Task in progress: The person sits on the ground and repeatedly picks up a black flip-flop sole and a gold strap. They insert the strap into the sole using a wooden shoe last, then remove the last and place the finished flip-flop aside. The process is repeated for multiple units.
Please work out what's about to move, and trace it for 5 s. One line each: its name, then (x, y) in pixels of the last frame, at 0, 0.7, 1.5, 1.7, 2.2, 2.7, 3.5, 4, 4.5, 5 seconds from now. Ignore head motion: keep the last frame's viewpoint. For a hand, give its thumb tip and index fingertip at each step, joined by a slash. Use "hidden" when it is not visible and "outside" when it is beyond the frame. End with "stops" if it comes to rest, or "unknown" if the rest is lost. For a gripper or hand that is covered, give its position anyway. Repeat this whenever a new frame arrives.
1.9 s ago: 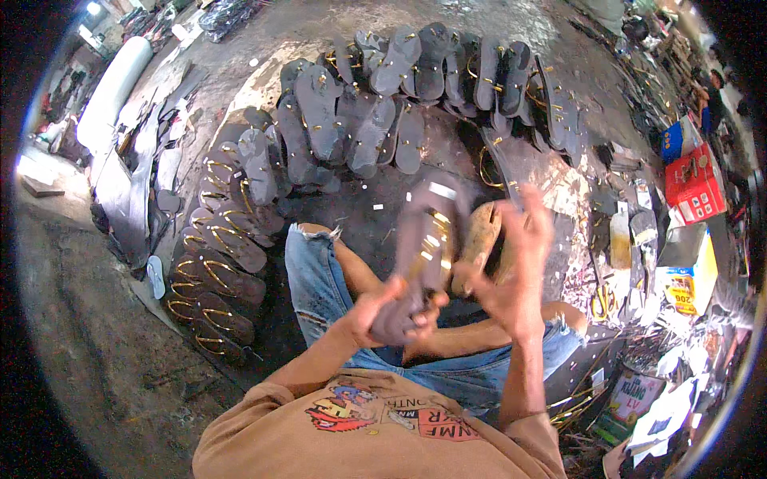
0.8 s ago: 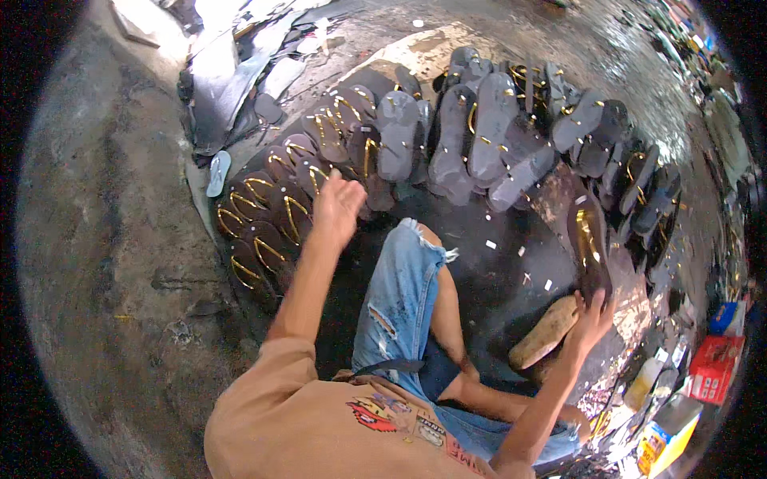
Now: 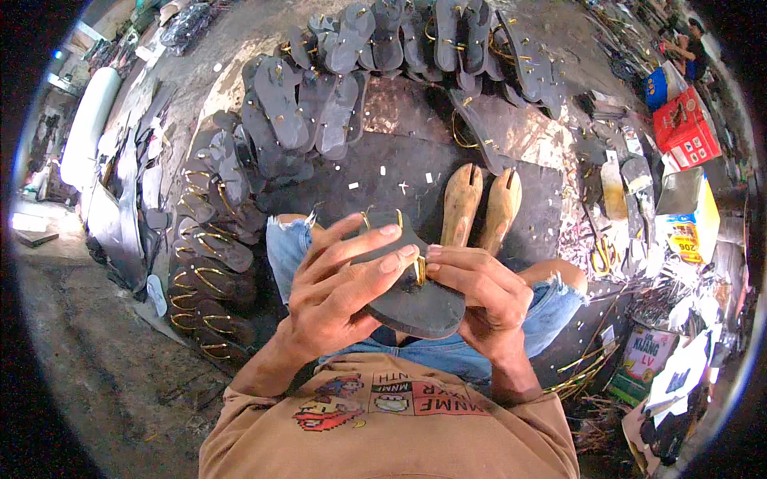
dark flip-flop with gold strap: (405, 281) (363, 247) (349, 229) (354, 234) (373, 261) (401, 282) (402, 265) (410, 216) (325, 174) (344, 260)
wooden shoe last: (460, 206) (460, 206) (377, 254) (378, 244) (366, 281) (380, 309) (451, 274) (432, 232) (414, 256) (453, 207)
left hand: (394, 294)/(407, 257) (362, 239)/(368, 198) (316, 166)/(334, 144) (339, 181)/(349, 154) (346, 270)/(386, 275) (338, 331)/(388, 307) (399, 292)/(404, 294) (409, 269)/(422, 250) (305, 198)/(302, 193) (353, 293)/(333, 252)
right hand: (445, 293)/(434, 267) (441, 232)/(462, 206) (406, 321)/(414, 260) (398, 310)/(413, 251) (447, 288)/(422, 286) (430, 346)/(418, 348) (477, 335)/(433, 299) (412, 308)/(465, 226) (407, 294)/(448, 240) (414, 258)/(407, 214)

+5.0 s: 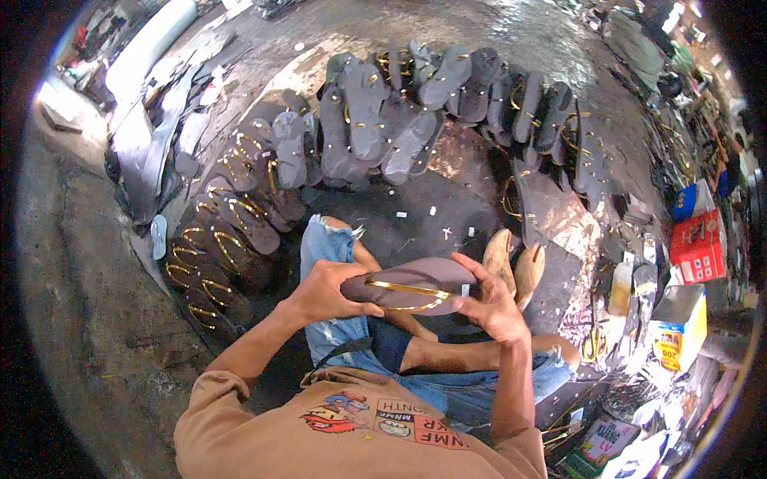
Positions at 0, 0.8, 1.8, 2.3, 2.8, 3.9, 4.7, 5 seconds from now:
dark flip-flop with gold strap: (410, 287) (210, 204) (212, 197) stops
dark flip-flop with gold strap: (409, 145) (409, 145) (471, 323) (463, 328) (405, 246) (426, 261) (481, 338) (457, 289)
dark flip-flop with gold strap: hidden (460, 158) (449, 178) stops
wooden shoe last: (499, 260) (499, 260) (499, 260) (499, 260) (478, 264) (423, 269) (450, 356) (447, 301)
left hand: (382, 315)/(372, 271) (207, 213)/(213, 214) (447, 339)/(471, 326) (434, 332)/(456, 310) (396, 200)/(423, 177) (412, 260)/(425, 269) (422, 404)/(448, 328) (454, 327)/(429, 283)
right hand: (451, 301)/(452, 260) (466, 179)/(472, 176) (489, 332)/(494, 308) (459, 336)/(477, 291) (457, 292)/(490, 270) (408, 327)/(437, 285) (438, 372)/(423, 372) (445, 349)/(451, 323)

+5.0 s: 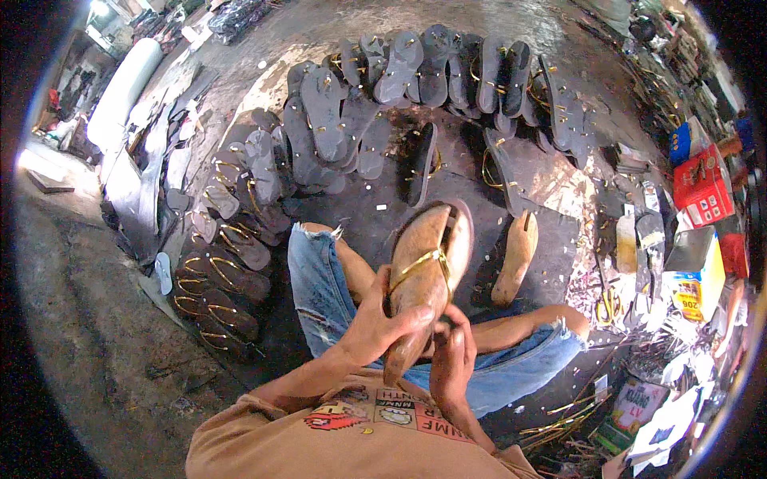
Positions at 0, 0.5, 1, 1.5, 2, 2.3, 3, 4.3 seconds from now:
dark flip-flop with gold strap: (431, 273) (425, 290) (433, 242) (363, 192) (388, 277) (353, 292) (236, 274) (236, 274)
dark flip-flop with gold strap: (424, 164) (424, 164) (424, 164) (424, 164) (424, 164) (424, 164) (454, 169) (424, 334)
wooden shoe last: (422, 287) (463, 311) (441, 258) (472, 254) (482, 247) stops
left hand: (433, 312)/(410, 271) (403, 322)/(404, 332) (391, 273)/(410, 259) (353, 228)/(337, 210) (375, 313)/(363, 270) (335, 313)/(340, 288) (225, 242)/(218, 233) (412, 338)/(421, 324)
right hand: (436, 336)/(443, 308) (448, 384)/(456, 344) (407, 329)/(466, 258) (451, 288)/(487, 252) (446, 262)/(443, 238) (404, 266)/(403, 257) (460, 220)/(468, 199) (443, 345)/(451, 301)

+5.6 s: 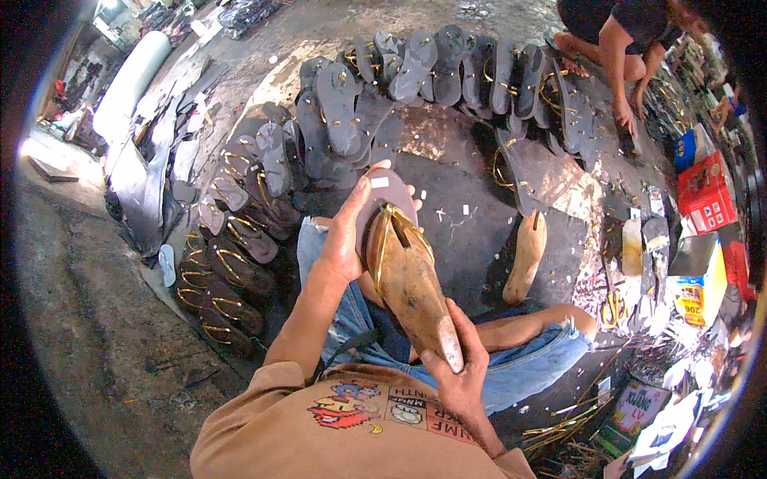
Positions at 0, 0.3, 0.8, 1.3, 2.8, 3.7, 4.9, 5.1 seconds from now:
dark flip-flop with gold strap: (386, 234) (406, 250) (424, 297) (447, 310) (444, 235) (344, 254) hidden hidden
dark flip-flop with gold strap: (338, 108) (338, 108) (338, 108) (338, 108) (338, 108) (338, 108) (437, 309) (457, 321)
wooden shoe last: (413, 287) (418, 264) (396, 314) (413, 328) (448, 244) (496, 247) stops
left hand: (359, 178)/(384, 162) (388, 196)/(408, 177) (372, 313)/(409, 321) (356, 371)/(414, 334) (404, 273)/(420, 258) (319, 302)/(314, 285) (420, 307)/(436, 290) (447, 325)/(461, 299)
right hand: (427, 351)/(449, 300) (423, 330)/(447, 279) (446, 340)/(431, 340) (431, 364)/(422, 378) (414, 309)/(480, 257) (369, 222)/(370, 210) (452, 317)/(467, 278) (479, 334)/(488, 302)

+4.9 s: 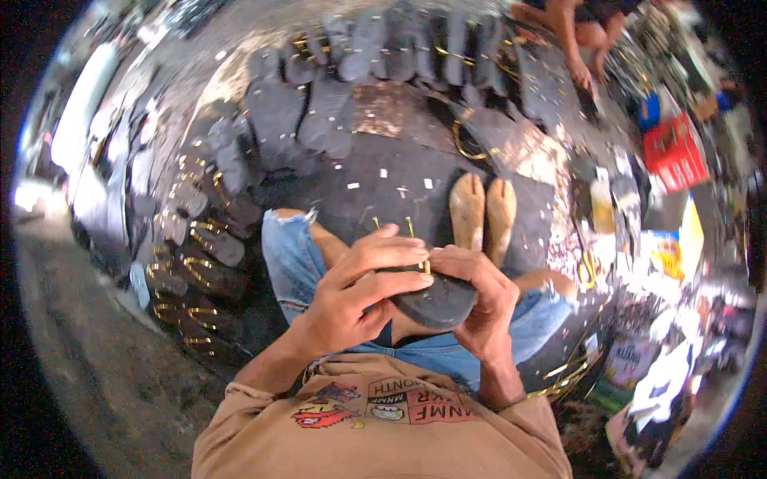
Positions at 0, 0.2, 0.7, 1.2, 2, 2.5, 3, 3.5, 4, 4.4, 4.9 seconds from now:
dark flip-flop with gold strap: (422, 287) (441, 298) (413, 256) (351, 203) (382, 241) (407, 247) (423, 248) (425, 252) (415, 255) (420, 255) (410, 218)
wooden shoe last: (500, 219) (500, 219) (500, 219) (500, 241) (421, 245) (443, 261) (459, 265) (456, 270) (449, 274) (453, 271) (435, 226)
left hand: (407, 287)/(425, 269) (437, 304)/(453, 277) (415, 255)/(422, 236) (307, 141)/(310, 121) (360, 166)/(385, 148) (403, 184)/(390, 158) (428, 214)/(401, 160) (445, 216)/(411, 164) (410, 213)/(388, 172) (428, 219)/(391, 168) (384, 236)/(396, 210)
right hand: (439, 295)/(452, 254) (468, 310)/(477, 277) (462, 260)/(487, 221) (515, 288)/(518, 252) (448, 286)/(442, 253) (461, 282)/(417, 268) (475, 283)/(423, 268) (471, 286)/(420, 271) (465, 297)/(413, 285) (466, 295)/(418, 283) (438, 287)/(464, 246)

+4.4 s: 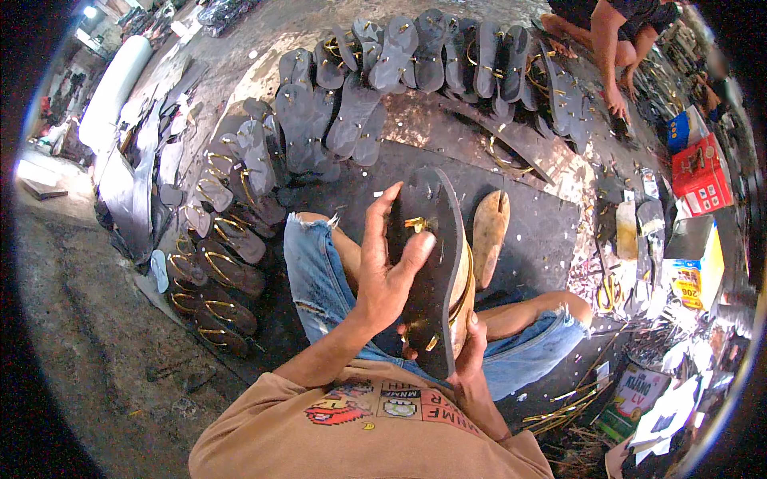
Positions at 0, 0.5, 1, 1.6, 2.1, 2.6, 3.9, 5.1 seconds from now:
dark flip-flop with gold strap: (429, 271) (420, 234) (425, 294) (478, 345) (445, 255) (383, 255) (448, 282) (174, 268)
wooden shoe last: (461, 287) (440, 243) (399, 311) (452, 359) (460, 268) (416, 282) (538, 226) (538, 226)
left hand: (430, 238)/(394, 186) (389, 253)/(404, 226) (373, 296)/(412, 305) (380, 358)/(415, 311) (405, 281)/(400, 291) (432, 316)/(454, 314) (404, 313)/(403, 286) (186, 288)/(187, 292)
right hand: (474, 312)/(427, 299) (443, 304)/(471, 264) (450, 329)/(436, 320) (428, 351)/(417, 353) (425, 352)/(453, 285) (412, 388)/(468, 279) (476, 273)/(498, 212) (464, 243)/(473, 220)

